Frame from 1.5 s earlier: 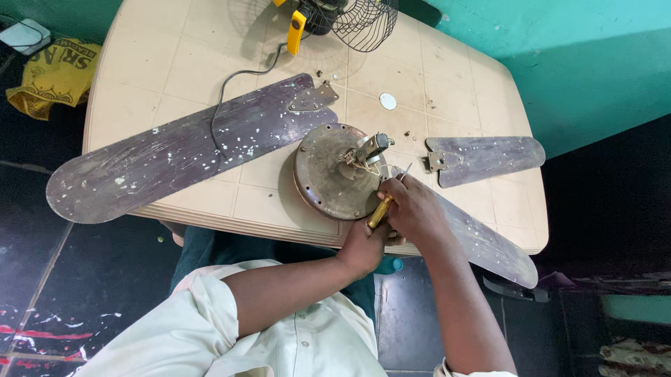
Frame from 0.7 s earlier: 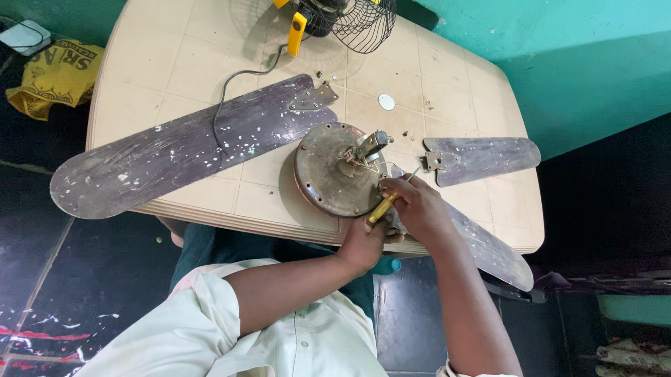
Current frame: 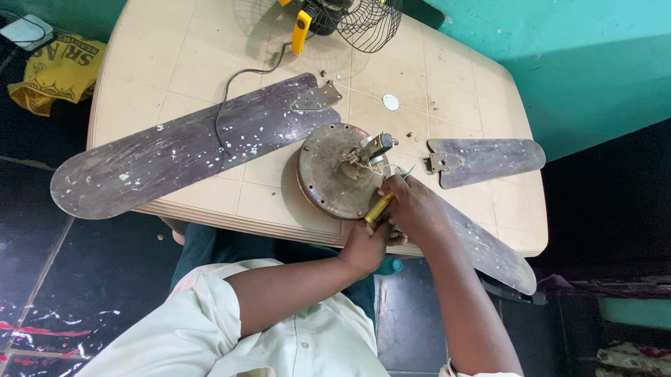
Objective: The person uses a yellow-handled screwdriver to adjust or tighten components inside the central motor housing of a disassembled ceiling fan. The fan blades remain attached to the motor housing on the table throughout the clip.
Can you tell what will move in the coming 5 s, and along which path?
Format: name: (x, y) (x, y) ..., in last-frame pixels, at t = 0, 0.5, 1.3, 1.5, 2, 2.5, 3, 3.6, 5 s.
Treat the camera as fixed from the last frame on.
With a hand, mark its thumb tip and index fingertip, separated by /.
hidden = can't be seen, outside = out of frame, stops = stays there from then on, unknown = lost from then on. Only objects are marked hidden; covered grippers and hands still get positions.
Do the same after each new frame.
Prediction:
yellow-handled screwdriver: (389, 196) (395, 197) (395, 207) (389, 207) (410, 200) (402, 201) (395, 197) (396, 199) (395, 202)
right hand: (396, 200)/(388, 189) (395, 199)/(390, 189) (395, 215)/(387, 200) (393, 215)/(383, 199) (410, 201)/(406, 195) (405, 206)/(396, 193) (398, 201)/(388, 190) stops

